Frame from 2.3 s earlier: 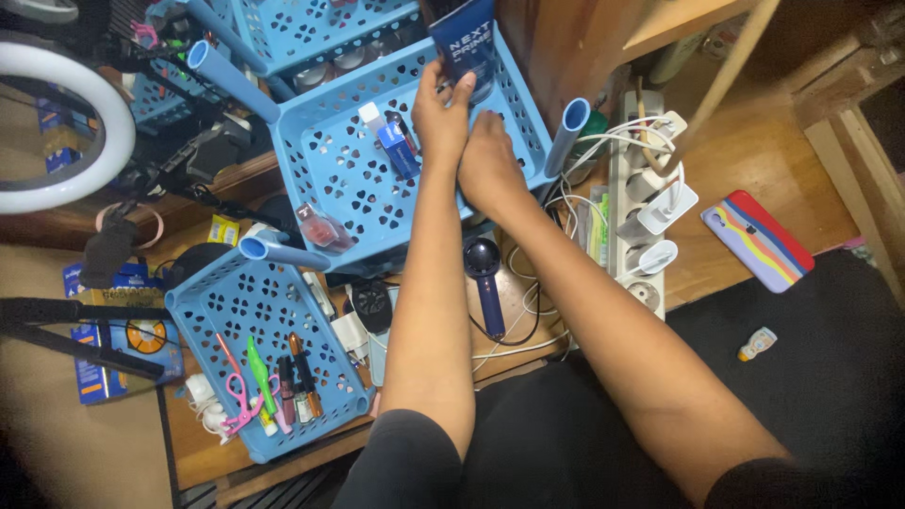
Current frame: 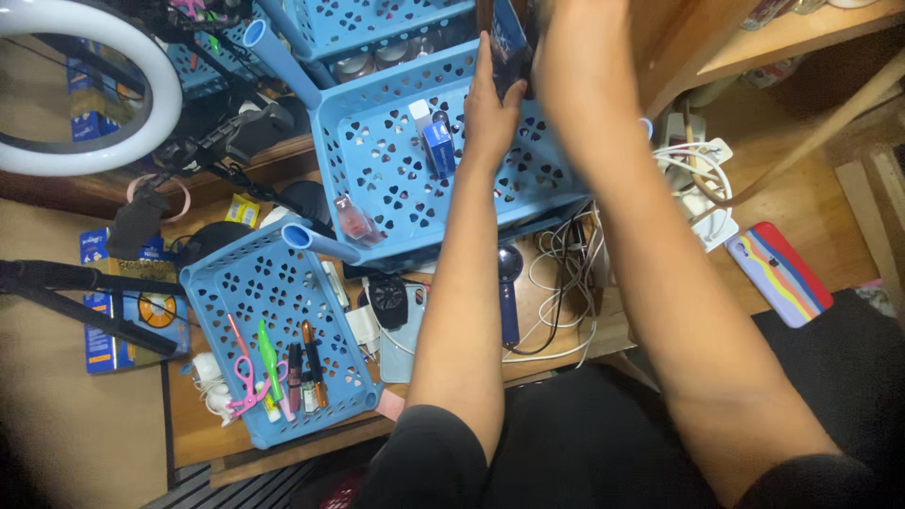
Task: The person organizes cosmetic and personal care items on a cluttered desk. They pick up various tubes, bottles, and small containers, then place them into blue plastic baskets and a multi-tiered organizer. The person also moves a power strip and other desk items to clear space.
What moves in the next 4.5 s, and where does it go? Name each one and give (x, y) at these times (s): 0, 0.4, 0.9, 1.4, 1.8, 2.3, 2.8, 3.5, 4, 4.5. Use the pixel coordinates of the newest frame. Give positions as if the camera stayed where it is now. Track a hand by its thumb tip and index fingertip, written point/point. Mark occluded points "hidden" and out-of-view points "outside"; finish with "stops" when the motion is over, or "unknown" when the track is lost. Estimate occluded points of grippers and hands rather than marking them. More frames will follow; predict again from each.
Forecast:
navy blue Next Prime tube: (508, 49) (505, 47) (500, 48) (497, 47) (491, 40) (512, 40) stops
mint green tube: hidden hidden hidden hidden hidden hidden outside outside outside (579, 209)
dark gray-blue tube: hidden hidden hidden hidden hidden hidden hidden hidden outside (748, 260)
left hand: (520, 84)/(479, 31) (518, 89)/(479, 30) (507, 95)/(474, 32) (506, 93)/(469, 35) (504, 95)/(455, 36) (587, 238)/(575, 214) (861, 283)/(868, 273) (812, 247)/(813, 243) outside (567, 264)/(499, 175)
right hand: (557, 69)/(549, 50) (533, 146)/(538, 92) (526, 147)/(524, 94) (516, 136)/(516, 92) (519, 137)/(522, 90) (693, 333)/(648, 288) (762, 82)/(750, 50) (776, 86)/(786, 63) outside (693, 311)/(728, 244)

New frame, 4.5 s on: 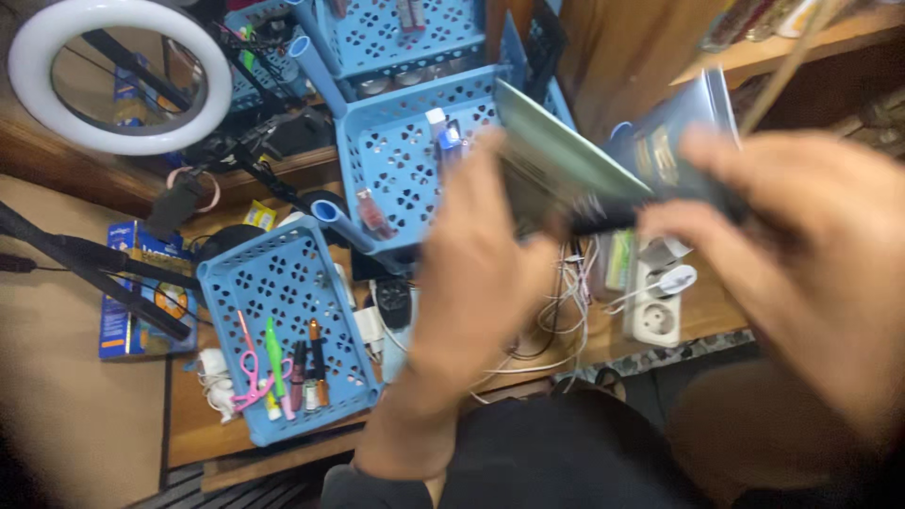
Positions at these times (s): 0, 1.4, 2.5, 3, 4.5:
mint green tube: (559, 158) (477, 64) (459, 71) (442, 73) hidden
dark gray-blue tube: (676, 141) (496, 66) (483, 74) (465, 74) (465, 74)
left hand: (550, 211)/(491, 124) (483, 118)/(469, 57) (470, 122)/(451, 66) (461, 120)/(424, 60) (739, 199)/(716, 167)
right hand: (652, 226)/(674, 161) (489, 61)/(489, 32) (480, 109)/(488, 107) (468, 157)/(486, 157) unknown

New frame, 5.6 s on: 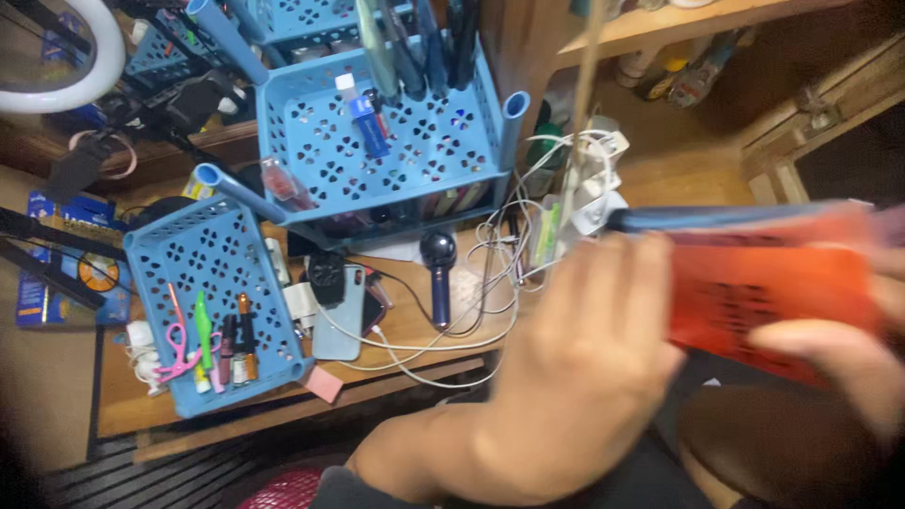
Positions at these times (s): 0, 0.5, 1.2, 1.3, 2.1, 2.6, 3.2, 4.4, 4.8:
orange-red Next Prime tube: (756, 304) (408, 113) (434, 84) (440, 84) (432, 82) (430, 80) (410, 79) (424, 77) (425, 79)
silver Next Prime tube: (749, 222) (423, 97) hidden hidden (435, 55) (425, 57) (412, 60) (431, 66) (436, 69)
left hand: (662, 339)/(644, 226) (427, 150)/(401, 116) (447, 121)/(409, 74) (448, 126)/(412, 75) (444, 123)/(408, 86) (441, 123)/(406, 81) (423, 121)/(388, 80) (440, 123)/(400, 77) (438, 122)/(408, 81)
right hand: (762, 301)/(743, 260) (432, 86)/(443, 86) (455, 66)/(457, 50) (445, 61)/(454, 50) (450, 57)/(448, 41) (438, 52)/(435, 37) (424, 51)/(430, 31) (431, 57)/(452, 21) (444, 55)/(457, 50)

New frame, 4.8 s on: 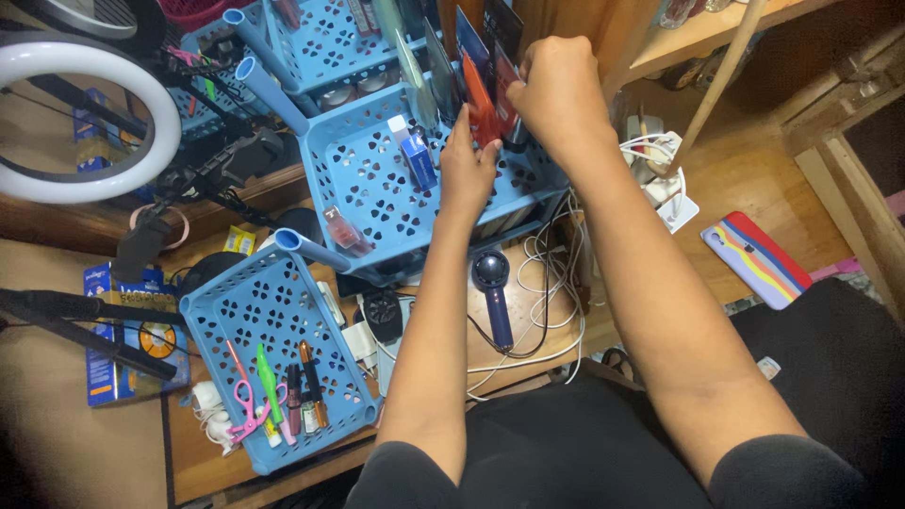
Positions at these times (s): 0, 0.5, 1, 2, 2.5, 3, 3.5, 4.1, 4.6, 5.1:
mint green tube: (416, 82) (416, 82) (416, 82) (416, 82) (416, 82) (416, 82) (416, 82) (416, 82) (412, 97) (333, 121)
orange-red Next Prime tube: (479, 102) (464, 106) (471, 107) (478, 150) (480, 166) (482, 181) stops
silver Next Prime tube: (508, 93) (497, 90) (501, 93) (510, 69) (482, 117) (506, 125) (513, 117) (459, 119) stops
left hand: (497, 144)/(464, 106) (481, 145)/(448, 108) (486, 147)/(453, 108) (490, 177)/(469, 147) (499, 163)/(491, 137) (581, 220)/(537, 149) (615, 213)/(541, 139) (535, 223)/(524, 206) (326, 123)/(317, 98) (334, 103)/(334, 94)
right hand: (517, 79)/(530, 72) (503, 68)/(520, 74) (513, 65)/(522, 62) (557, 29)/(565, 11) (520, 92)/(517, 87) (594, 129)/(573, 111) (593, 140)/(592, 129) (488, 84)/(477, 76) (439, 59)/(440, 52) (364, 82)/(358, 85)

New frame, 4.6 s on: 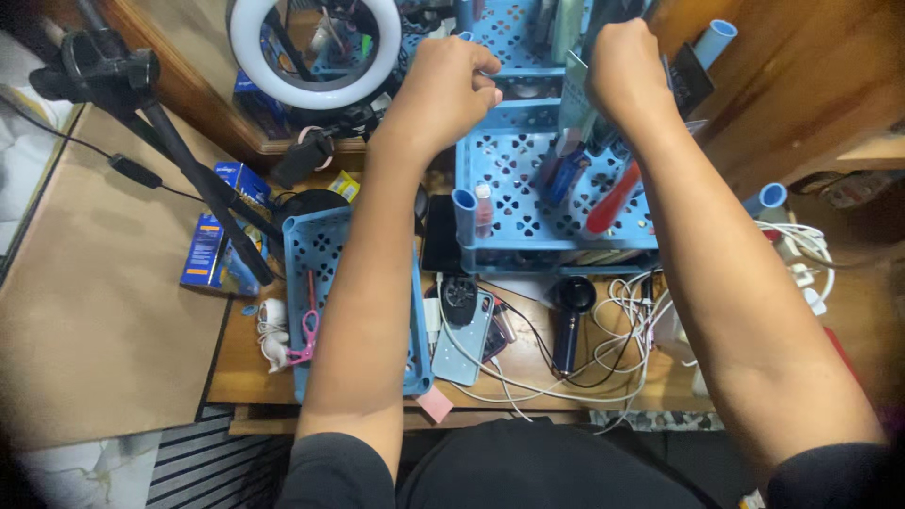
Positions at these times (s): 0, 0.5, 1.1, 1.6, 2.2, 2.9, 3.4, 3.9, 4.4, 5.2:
navy blue Next Prime tube: (665, 90) (665, 90) (665, 90) (665, 90) (615, 93) (550, 97) (532, 103) (526, 96) stops
mint green tube: (574, 93) (501, 92) (499, 91) (498, 81) (488, 62) (498, 80) (491, 73) (489, 73) (493, 72) (479, 73)
dark gray-blue tube: (634, 92) (634, 92) (617, 106) (525, 98) (485, 113) (495, 127) (491, 123) (489, 121) (491, 122) (491, 93)
orange-red Next Prime tube: (614, 198) (614, 198) (614, 198) (614, 198) (614, 198) (614, 198) (614, 198) (614, 198) (608, 193) (494, 122)
left hand: (496, 91)/(496, 63) (491, 73)/(496, 65) (500, 74)/(501, 51) (490, 94)/(493, 54) (480, 86)/(483, 74) (472, 91)/(480, 85) (474, 90)/(477, 84) (474, 92)/(469, 80) (476, 90)/(469, 75) (486, 147)/(494, 108)
right hand: (602, 64)/(605, 58) (526, 62)/(519, 64) (642, 71)/(655, 45) (548, 77)/(553, 70) (585, 70)/(584, 48) (587, 64)/(578, 55) (572, 79)/(571, 54) (656, 153)/(638, 134) (637, 165)/(631, 154) (497, 94)/(513, 68)

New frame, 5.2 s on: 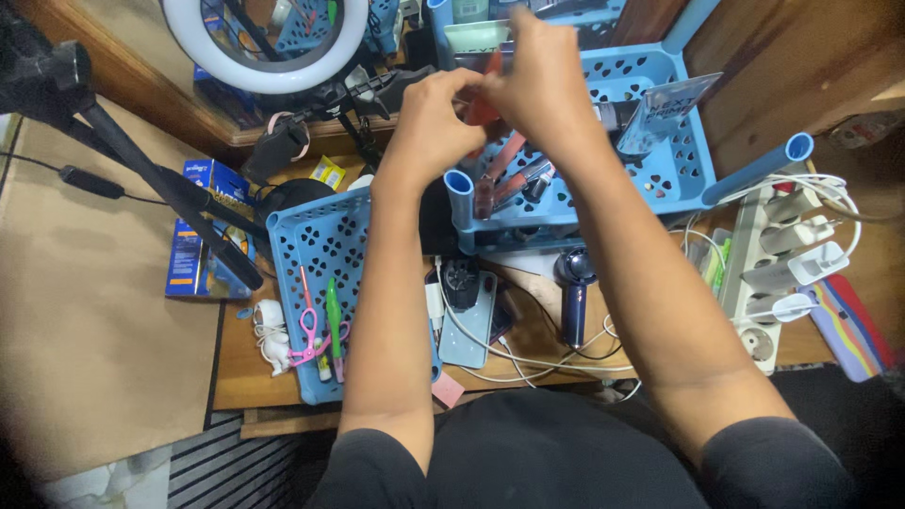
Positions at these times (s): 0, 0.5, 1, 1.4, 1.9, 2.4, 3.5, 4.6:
black Next Prime tube: (614, 117) (614, 117) (614, 117) (614, 117) (614, 117) (614, 117) (593, 116) (566, 122)
orange-red Next Prime tube: (485, 102) (488, 118) (484, 112) (481, 120) (480, 122) (481, 122) (486, 142) (478, 129)
silver Next Prime tube: (660, 115) (660, 115) (644, 115) (618, 69) (532, 98) (532, 98) (525, 104) (515, 84)
left hand: (480, 129)/(484, 87) (484, 113)/(483, 86) (475, 103)/(468, 72) (472, 98)/(463, 87) (468, 105)/(463, 91) (470, 111)/(475, 72) (502, 106)/(527, 68) (470, 129)/(476, 98)
right hand: (487, 71)/(501, 41) (509, 99)/(495, 75) (677, 95)/(662, 77) (703, 63)/(688, 53) (558, 74)/(544, 62) (542, 70)/(534, 60) (588, 152)/(590, 106) (556, 104)/(557, 82)

